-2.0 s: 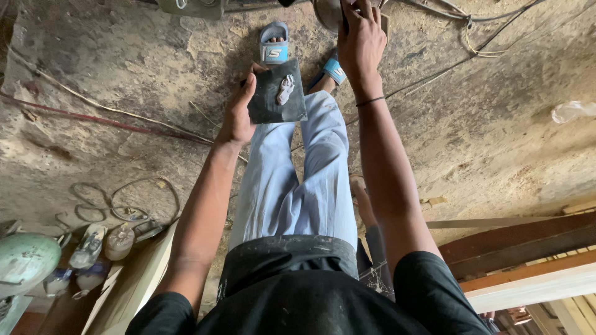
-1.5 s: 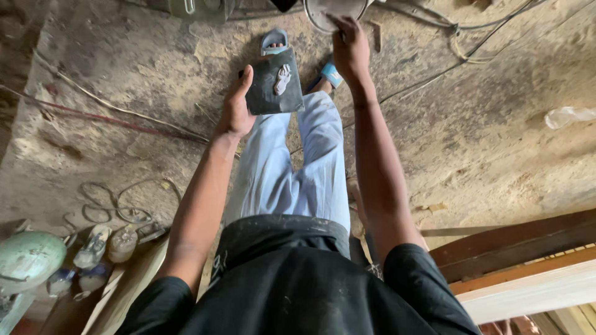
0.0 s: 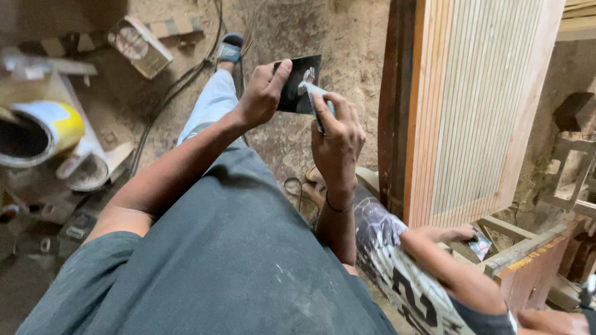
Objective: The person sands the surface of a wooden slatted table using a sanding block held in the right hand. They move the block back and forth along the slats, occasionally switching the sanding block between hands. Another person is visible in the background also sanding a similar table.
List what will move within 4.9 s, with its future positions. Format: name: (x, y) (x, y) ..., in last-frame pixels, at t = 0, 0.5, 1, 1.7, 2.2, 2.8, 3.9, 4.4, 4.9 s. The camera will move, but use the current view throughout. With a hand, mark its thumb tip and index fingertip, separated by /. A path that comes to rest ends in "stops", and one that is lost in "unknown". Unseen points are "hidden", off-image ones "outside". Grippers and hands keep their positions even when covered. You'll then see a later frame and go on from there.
large black putty plate: (297, 84) outside outside outside outside outside outside outside outside
small dark scraper blade: (318, 102) outside outside outside outside outside outside outside outside
left hand: (288, 62)/(291, 81) outside outside outside outside outside outside outside outside
right hand: (318, 114)/(318, 87) outside outside outside outside outside outside outside outside

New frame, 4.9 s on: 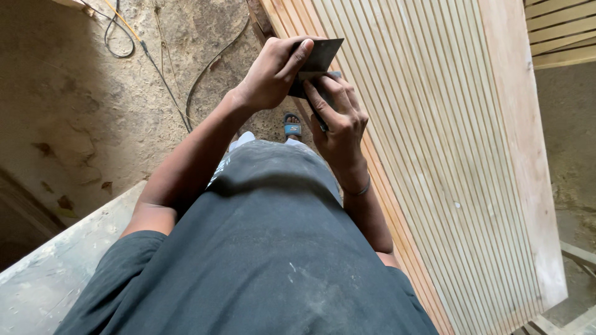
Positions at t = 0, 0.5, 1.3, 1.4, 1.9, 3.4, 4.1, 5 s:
large black putty plate: (315, 63) (294, 35) (313, 78) (301, 75) (242, 66) (208, 26) outside outside
small dark scraper blade: (319, 93) (333, 91) (352, 83) (343, 79) (296, 73) (320, 70) outside outside
left hand: (311, 42)/(324, 46) (255, 14)/(275, 10) (285, 57)/(303, 71) (272, 55)/(294, 71) (198, 52)/(222, 50) (178, 2)/(201, 7) outside outside
right hand: (309, 105)/(305, 81) (345, 97)/(339, 73) (352, 118)/(337, 89) (343, 116)/(328, 85) (300, 98)/(279, 68) (320, 67)/(332, 60) outside outside

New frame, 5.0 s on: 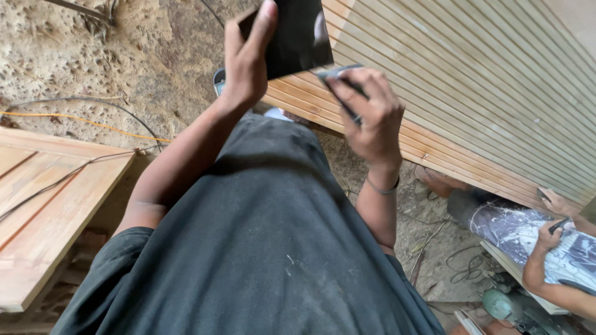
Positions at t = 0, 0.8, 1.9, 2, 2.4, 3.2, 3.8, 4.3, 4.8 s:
large black putty plate: (293, 37) (239, 36) (273, 35) (273, 37) (272, 33) (262, 32) (269, 45) (261, 37) (254, 39)
small dark scraper blade: (342, 88) (329, 87) (328, 88) (328, 90) (327, 89) (315, 79) (322, 89) (327, 86) (319, 85)
left hand: (266, 16)/(267, 40) (215, 6)/(216, 3) (257, 3)/(257, 4) (258, 4)/(257, 5) (255, 1)/(255, 1) outside (254, 14)/(252, 12) (244, 4)/(245, 2) (235, 3)/(237, 2)
right hand: (343, 95)/(336, 75) (328, 92)/(328, 77) (319, 98)/(322, 77) (320, 97)/(321, 78) (317, 100)/(319, 79) (313, 83)/(317, 71) (315, 98)/(314, 76) (324, 91)/(330, 78) (319, 93)/(319, 77)

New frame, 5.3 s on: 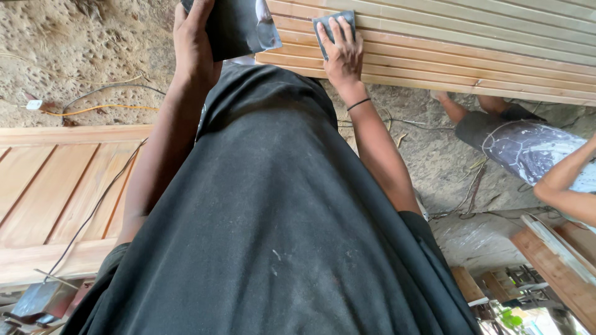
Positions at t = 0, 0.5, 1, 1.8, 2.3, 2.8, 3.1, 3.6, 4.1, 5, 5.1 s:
large black putty plate: (238, 25) (218, 20) (256, 16) (310, 19) (309, 20) (236, 19) (223, 25) (236, 21) (247, 18) (230, 10) (228, 14)
small dark scraper blade: (333, 32) (318, 21) (362, 29) (396, 67) (333, 62) (341, 14) (334, 15) (340, 15) (339, 18) (326, 12) (327, 16)
left hand: outside outside outside outside outside/(277, 6) outside/(201, 21) (182, 5)/(184, 2) outside outside/(214, 16) outside outside
right hand: (329, 48)/(321, 25) (312, 36)/(318, 13) (365, 35)/(363, 7) (390, 72)/(376, 51) (334, 70)/(319, 58) (347, 22)/(340, 6) (333, 23)/(331, 2) (330, 30)/(328, 3) (331, 31)/(326, 7) (324, 16)/outside (325, 24)/(324, 1)

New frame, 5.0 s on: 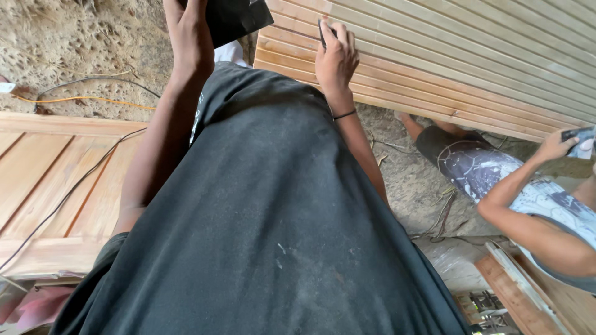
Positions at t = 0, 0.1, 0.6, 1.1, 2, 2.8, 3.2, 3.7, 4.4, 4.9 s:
large black putty plate: (235, 18) (232, 21) (243, 23) (250, 20) outside outside outside outside (90, 57) outside
small dark scraper blade: (324, 33) (325, 36) (331, 31) (332, 35) (327, 37) (326, 37) (337, 36) outside (142, 47) outside
left hand: outside outside outside outside outside outside outside outside (35, 60)/(73, 47) outside
right hand: (322, 36)/(322, 21) (322, 43)/(323, 23) (321, 44)/(322, 17) (335, 42)/(334, 25) (323, 45)/(319, 23) (321, 49)/(318, 23) (335, 41)/(338, 24) outside (175, 61)/(133, 32) outside

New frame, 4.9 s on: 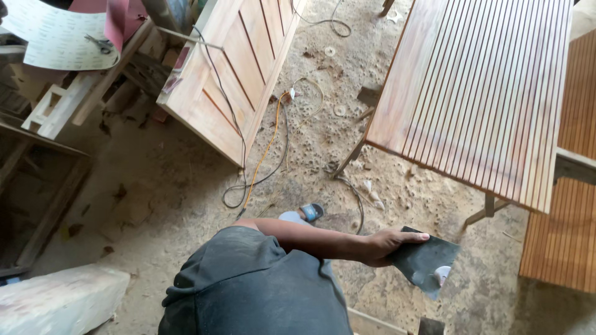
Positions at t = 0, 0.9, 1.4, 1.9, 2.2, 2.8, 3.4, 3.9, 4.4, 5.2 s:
large black putty plate: (425, 262) (409, 165) (404, 153) (404, 148) (406, 142) (397, 137) (399, 140) (398, 139) (407, 135) (447, 181)
small dark scraper blade: (431, 327) (445, 234) (428, 220) (439, 213) (435, 211) (425, 190) (422, 190) (426, 185) (450, 178) (463, 224)
left hand: (425, 236)/(431, 246) (407, 147)/(410, 156) (405, 136)/(408, 146) (404, 129)/(407, 139) (407, 123)/(410, 134) (396, 117)/(400, 128) (398, 121)/(401, 132) (397, 122)/(399, 132) (412, 123)/(410, 134) (455, 174)/(451, 178)
right hand: (439, 313)/(446, 299) (440, 225)/(443, 210) (433, 219)/(437, 205) (445, 213)/(452, 201) (442, 213)/(447, 202) (429, 192)/(434, 182) (426, 192)/(431, 181) (430, 188)/(434, 175) (438, 187)/(444, 168) (436, 220)/(445, 209)

